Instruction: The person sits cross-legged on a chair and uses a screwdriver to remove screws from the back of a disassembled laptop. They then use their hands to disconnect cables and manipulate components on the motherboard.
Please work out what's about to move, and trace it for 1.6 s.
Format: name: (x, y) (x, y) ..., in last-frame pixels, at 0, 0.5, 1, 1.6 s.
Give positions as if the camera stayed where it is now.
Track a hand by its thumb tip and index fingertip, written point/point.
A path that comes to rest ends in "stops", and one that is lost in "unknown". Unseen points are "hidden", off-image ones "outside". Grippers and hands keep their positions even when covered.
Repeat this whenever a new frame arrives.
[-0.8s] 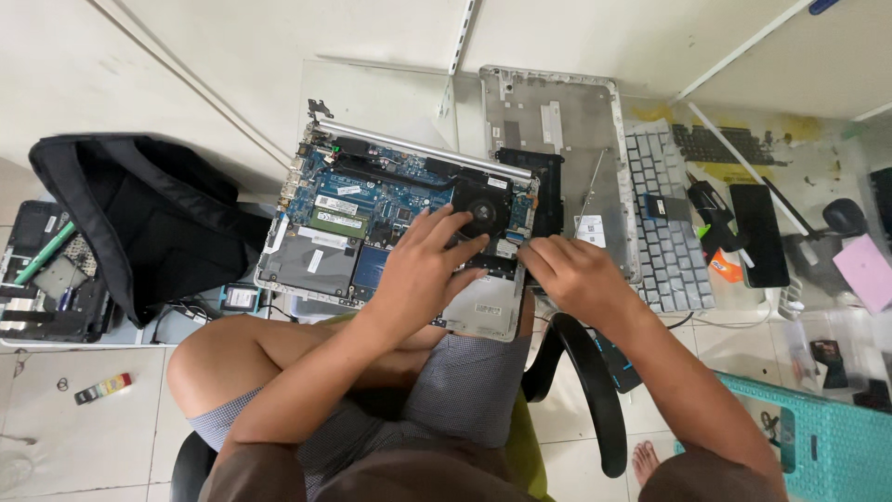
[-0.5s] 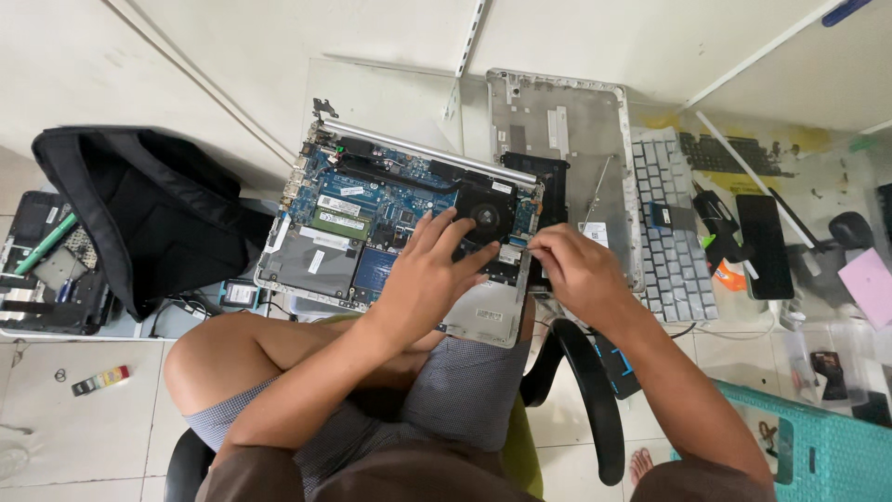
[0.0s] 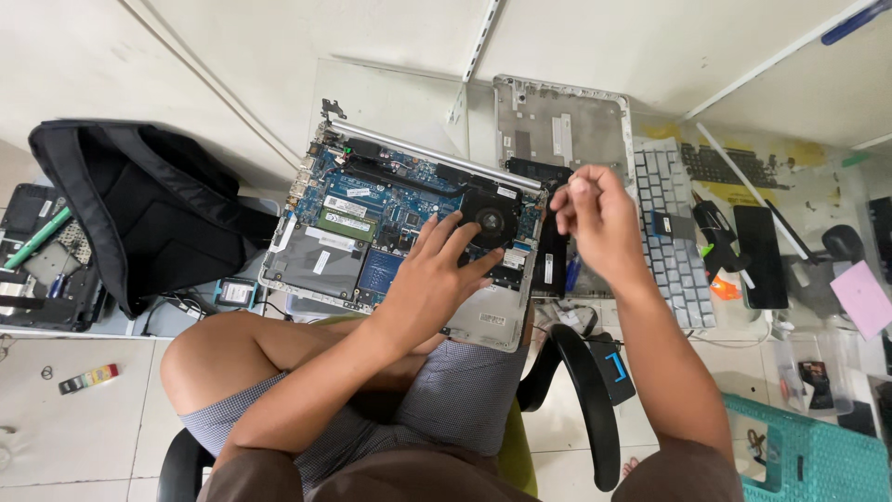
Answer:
right hand: (578, 184)/(567, 184) (542, 183)/(529, 182) (563, 189)/(552, 193) (519, 204)/(525, 208)

